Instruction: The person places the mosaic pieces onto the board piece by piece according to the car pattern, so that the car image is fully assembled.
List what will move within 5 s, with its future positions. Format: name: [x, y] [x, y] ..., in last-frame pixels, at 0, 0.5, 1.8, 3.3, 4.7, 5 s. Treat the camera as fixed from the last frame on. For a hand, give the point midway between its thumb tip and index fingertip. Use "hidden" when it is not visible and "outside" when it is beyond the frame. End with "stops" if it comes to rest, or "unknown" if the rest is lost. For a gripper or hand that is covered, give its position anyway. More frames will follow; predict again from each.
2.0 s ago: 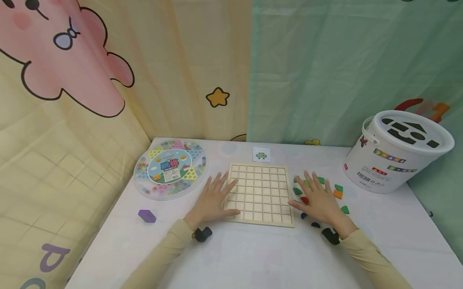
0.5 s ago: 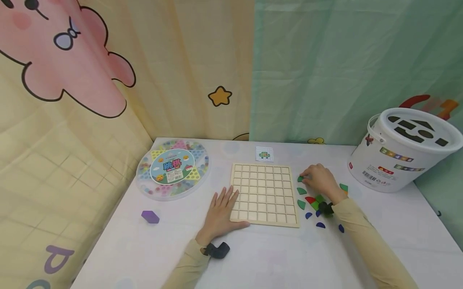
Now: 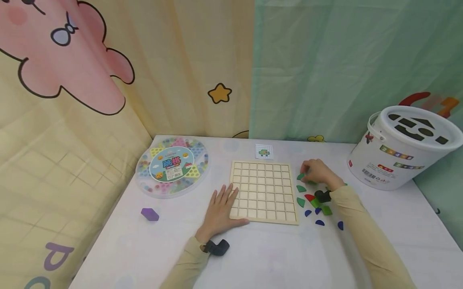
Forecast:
dark green quarter-circle piece: [300, 176] [298, 174] [254, 180] stops
light green square piece: [312, 180] [312, 180] [312, 180] hidden [311, 181] [298, 178]
right hand: [302, 178] [299, 175] [253, 178] [288, 174] [310, 182] [297, 180]

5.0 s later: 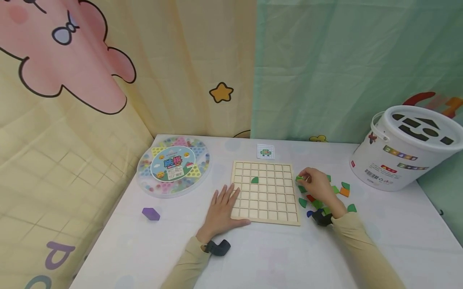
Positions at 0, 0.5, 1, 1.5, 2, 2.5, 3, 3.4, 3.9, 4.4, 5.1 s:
light green square piece: [300, 178] [270, 180] [263, 181] stops
right hand: [298, 180] [270, 180] [263, 180] [263, 180] [264, 181] [267, 183] [295, 185] [310, 188] [303, 191] stops

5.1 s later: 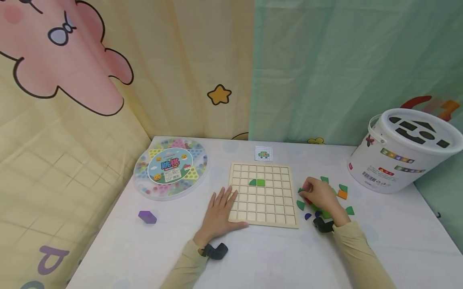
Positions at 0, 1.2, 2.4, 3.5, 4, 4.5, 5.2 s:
dark green quarter-circle piece: [301, 190] [276, 187] [268, 183] stops
right hand: [301, 192] [275, 187] [268, 184] [269, 186] [268, 186] [270, 187] [321, 182]

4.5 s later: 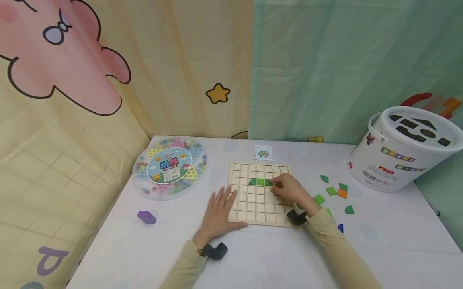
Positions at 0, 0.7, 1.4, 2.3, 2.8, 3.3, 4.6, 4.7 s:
dark green quarter-circle piece: [325, 178] [324, 179] [324, 179] [319, 178] [296, 176] [269, 182] [244, 189] [244, 189]
right hand: [269, 187] [320, 182] [325, 182] [320, 181] [293, 178] [267, 186] [242, 188] [242, 188]

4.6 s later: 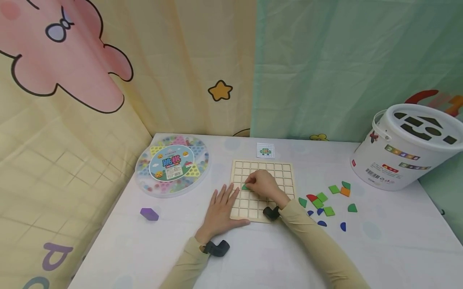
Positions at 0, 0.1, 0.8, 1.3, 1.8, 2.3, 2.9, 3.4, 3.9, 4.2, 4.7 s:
light green square piece: [334, 189] [334, 189] [334, 189] [334, 189] [334, 189] [333, 189] [329, 194] [330, 196] [331, 197] [323, 187] [289, 189]
right hand: [244, 186] [244, 186] [245, 190] [268, 193] [318, 185] [332, 190] [328, 196] [330, 200] [330, 198] [320, 190] [288, 190]

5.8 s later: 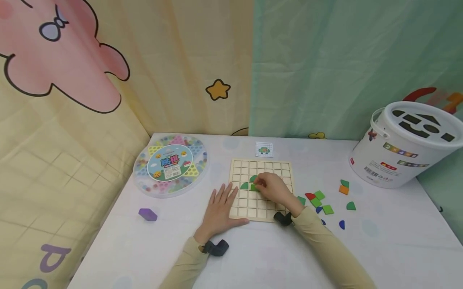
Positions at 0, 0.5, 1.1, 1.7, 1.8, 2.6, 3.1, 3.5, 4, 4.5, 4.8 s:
right hand: [254, 186] [252, 184] [252, 187] [255, 195] [257, 197] [334, 190] [346, 195] [345, 195] [344, 197] [344, 197] [332, 193]

